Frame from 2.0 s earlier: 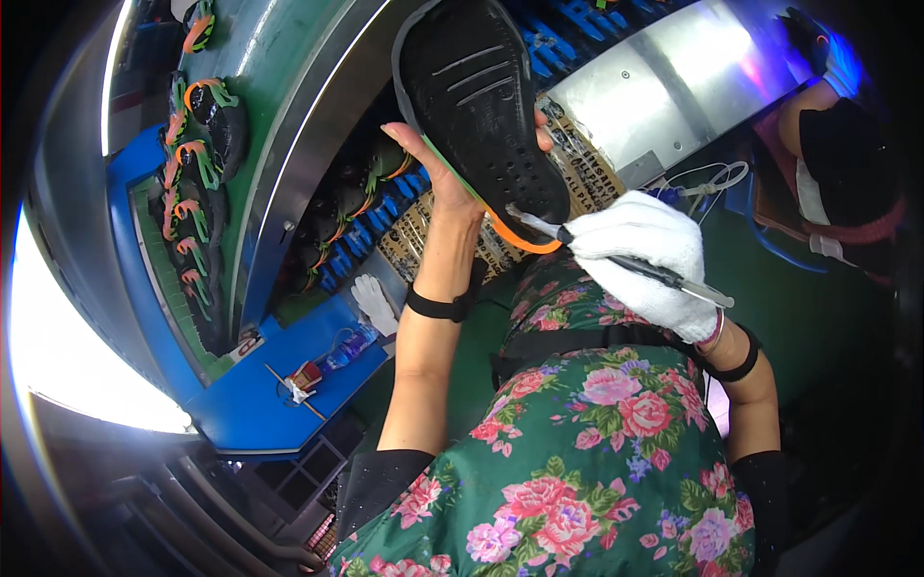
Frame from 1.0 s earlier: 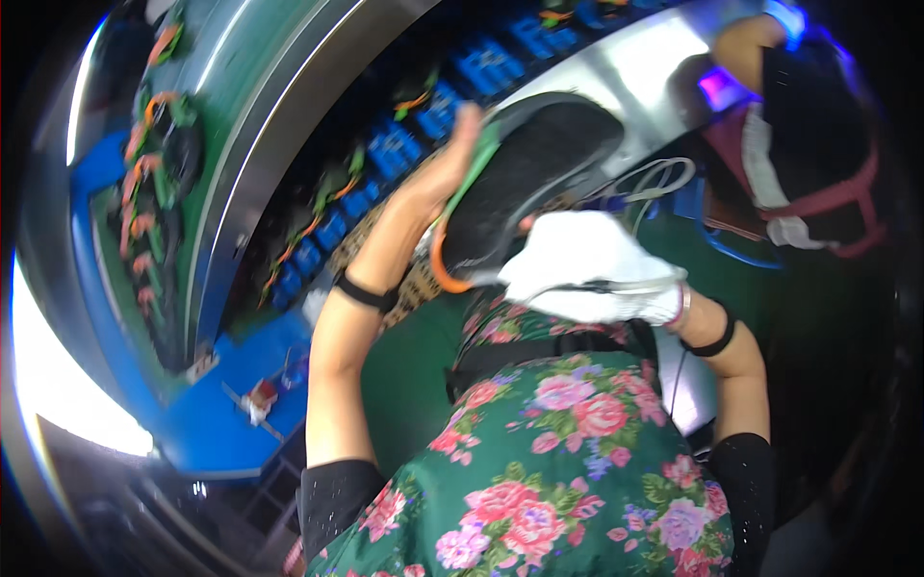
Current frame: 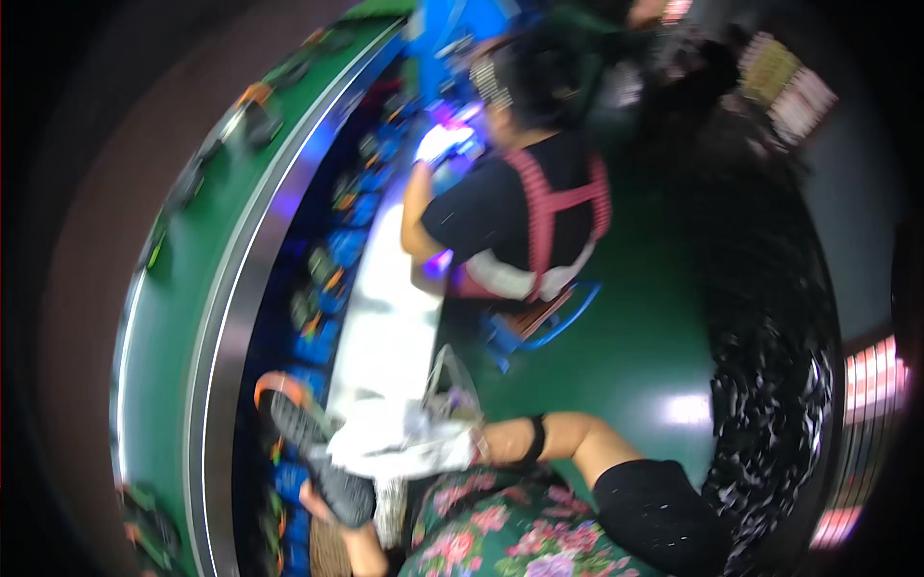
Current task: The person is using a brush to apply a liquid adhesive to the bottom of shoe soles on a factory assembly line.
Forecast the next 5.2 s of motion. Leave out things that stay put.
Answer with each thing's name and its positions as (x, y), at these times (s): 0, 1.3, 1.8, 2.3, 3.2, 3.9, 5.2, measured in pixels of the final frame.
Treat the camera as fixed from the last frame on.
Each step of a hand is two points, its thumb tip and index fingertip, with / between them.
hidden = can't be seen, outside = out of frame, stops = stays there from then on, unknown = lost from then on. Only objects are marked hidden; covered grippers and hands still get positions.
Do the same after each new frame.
adhesive brush with tube: (339, 449) (300, 454) (313, 486) (317, 474) (341, 487) (349, 489) (361, 473)
black shoe sole with orange trim: (315, 450) (299, 456) (269, 444) (261, 454) (281, 441) (309, 428) (148, 440)
left hand: (303, 480)/(322, 441) (285, 471)/(318, 425) (262, 470)/(282, 417) (247, 475)/(264, 417) (257, 469)/(301, 413) (281, 450)/(308, 423) (144, 464)/(147, 409)
right hand: (367, 465)/(349, 455) (335, 477)/(310, 472) (341, 487)/(324, 482) (345, 487)/(328, 484) (366, 491)/(352, 488) (375, 494)/(363, 491) (371, 468)/(360, 464)

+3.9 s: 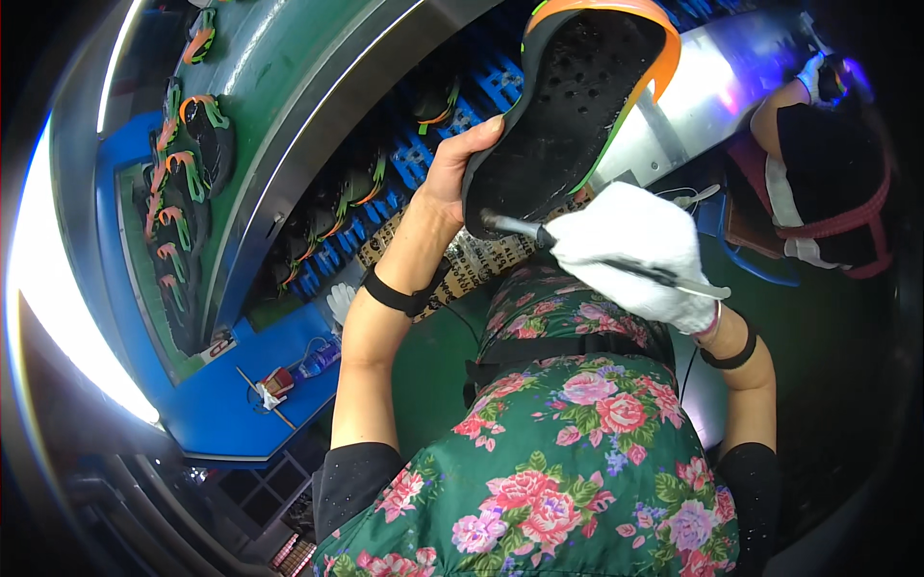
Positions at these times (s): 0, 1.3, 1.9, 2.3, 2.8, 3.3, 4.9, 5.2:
adhesive brush with tube: (549, 235) (556, 219) (619, 207) (623, 203) (652, 210) (579, 256) (477, 167) (503, 199)
black shoe sole with orange trim: (560, 123) (268, 40) (247, 55) (234, 66) stops
black shoe sole with orange trim: hidden hidden hidden outside (411, 235) (535, 263) (484, 207) (498, 187)
left hand: (482, 118)/(543, 115) (247, 72)/(297, 7) outside outside (303, 170)/(309, 162) (471, 219)/(552, 226) (402, 196)/(473, 139) (417, 156)/(484, 113)
right hand: (572, 266)/(569, 254) (575, 226)/(564, 208) (635, 214)/(627, 195) (635, 214)/(628, 196) (670, 218)/(671, 199) (597, 268)/(584, 237) (492, 233)/(476, 179) (538, 272)/(516, 201)

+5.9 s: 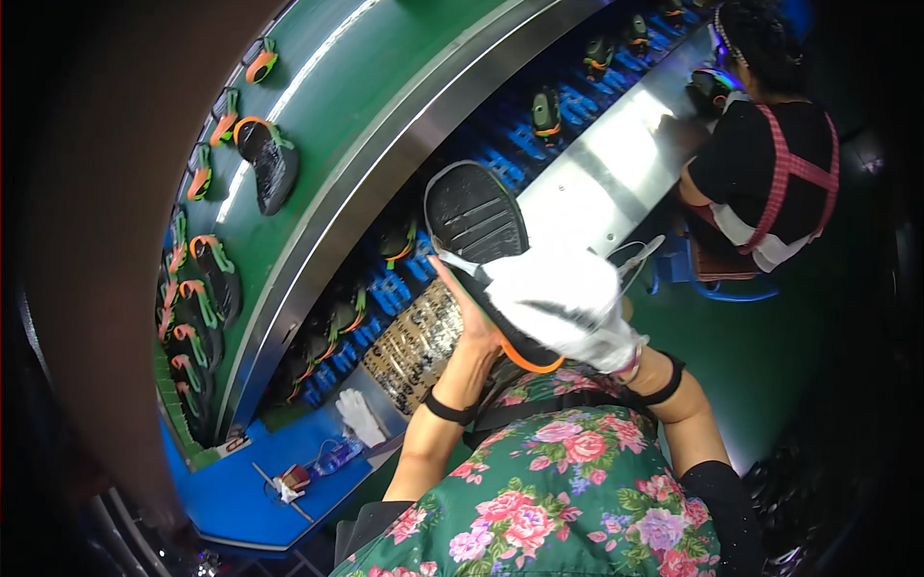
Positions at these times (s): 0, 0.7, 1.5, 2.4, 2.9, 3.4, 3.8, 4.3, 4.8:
adhesive brush with tube: (488, 276) (497, 290) (509, 293) (524, 299) (530, 300) (542, 295) (545, 297) (538, 319) (570, 260)
black shoe sole with orange trim: (488, 267) (478, 256) (454, 238) (441, 230) (443, 223) (453, 217) (484, 218) (537, 241) (526, 251)
left hand: (425, 263)/(484, 228) (414, 256)/(489, 226) (378, 253)/(482, 215) (357, 259)/(468, 198) (358, 261)/(477, 207) (369, 245)/(483, 200) (388, 226)/(507, 190) (471, 209)/(541, 219) (499, 229)/(539, 234)
right hand: (517, 298)/(505, 286) (526, 312)/(511, 292) (536, 313)/(530, 303) (546, 318)/(540, 301) (553, 316)/(550, 305) (563, 308)/(564, 301) (568, 317)/(564, 301) (564, 348)/(545, 346) (590, 268)/(584, 253)

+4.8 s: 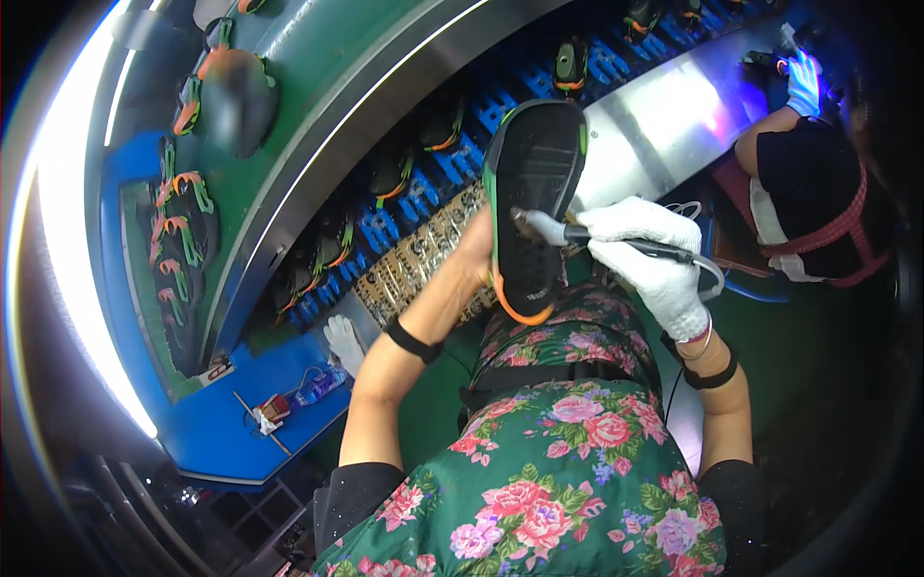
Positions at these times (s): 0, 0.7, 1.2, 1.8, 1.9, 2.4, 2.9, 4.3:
adhesive brush with tube: (575, 234) (579, 233) (566, 169) (578, 177) (563, 201) (578, 197) (559, 271) (571, 279)
black shoe sole with orange trim: (531, 205) (543, 196) (563, 195) (547, 175) (544, 169) (525, 140) (532, 132) (577, 137)
left hand: (505, 175)/(550, 189) (472, 222)/(529, 197) (492, 212)/(570, 199) (490, 184)/(576, 169) (491, 175)/(576, 162) (465, 154)/(559, 130) (447, 143)/(552, 112) (498, 128)/(578, 140)
right hand: (597, 248)/(593, 229) (601, 262)/(601, 255) (576, 249)/(555, 201) (602, 228)/(598, 204) (592, 236)/(588, 220) (592, 241)/(592, 221) (584, 287)/(583, 274) (596, 293)/(592, 274)

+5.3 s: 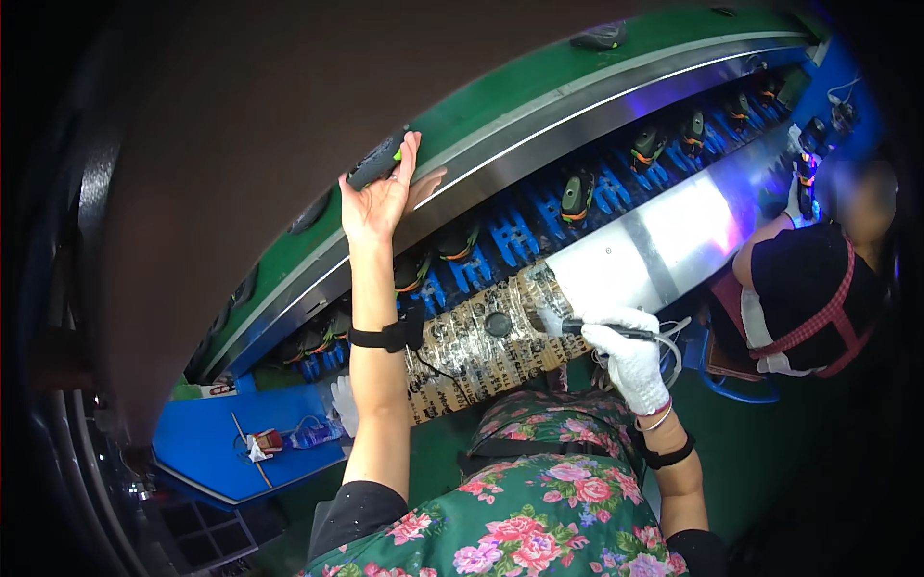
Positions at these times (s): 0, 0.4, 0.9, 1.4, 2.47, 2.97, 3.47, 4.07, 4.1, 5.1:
adhesive brush with tube: (573, 326) (572, 340) (592, 336) (607, 327) (540, 367) (510, 354) (530, 333) (513, 375) (516, 374) (534, 374)
black shoe sole with orange trim: (378, 159) hidden hidden hidden (340, 153) stops
black shoe sole with orange trim: hidden hidden hidden (409, 173) (517, 371) (531, 358) (515, 343) (504, 327) (501, 327) (494, 304)
left hand: (333, 164)/(397, 133) (345, 188)/(419, 144) (449, 73)/(439, 34) (337, 202)/(324, 202) (454, 337)/(544, 351) (468, 339)/(546, 324) (446, 327)/(516, 303) (452, 320)/(519, 311) (448, 321)/(521, 314) (422, 293)/(525, 281)
right hand: (588, 337)/(585, 318) (584, 347)/(582, 332) (605, 341)/(601, 328) (619, 333)/(618, 319) (556, 383)/(555, 369) (540, 386)/(524, 370) (544, 377)/(538, 356) (537, 404)/(526, 386) (540, 405)/(530, 388) (551, 394)/(549, 382)

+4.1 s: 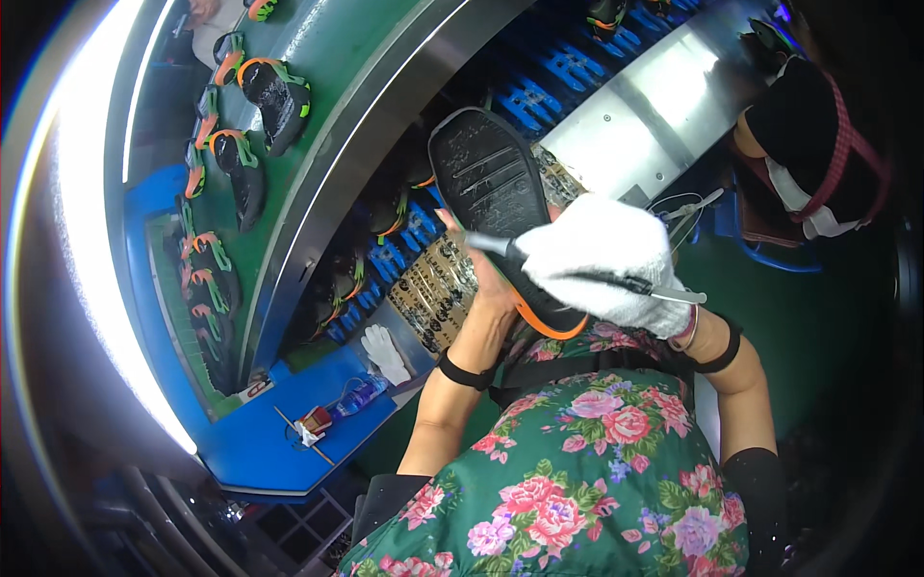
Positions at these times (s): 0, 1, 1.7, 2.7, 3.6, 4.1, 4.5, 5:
adhesive brush with tube: (520, 251) (543, 248) (551, 250) (568, 250) (585, 252) (583, 246) (595, 238) (593, 243)
black shoe sole with orange trim: (502, 216) (483, 188) (462, 174) (482, 153) (498, 145) (506, 138) (513, 135) (525, 136)
left hand: (443, 224)/(520, 197) (401, 199)/(510, 155) (380, 208)/(490, 137) (390, 185)/(512, 123) (391, 176)/(535, 115) (398, 171)/(541, 110) (402, 162)/(553, 111) (416, 154)/(561, 113)
right hand: (560, 284)/(539, 262) (570, 269)/(561, 253) (577, 273)/(570, 251) (595, 267)/(594, 256) (608, 281)/(609, 272) (606, 287)/(595, 266) (620, 279)/(613, 257) (614, 286)/(604, 258)

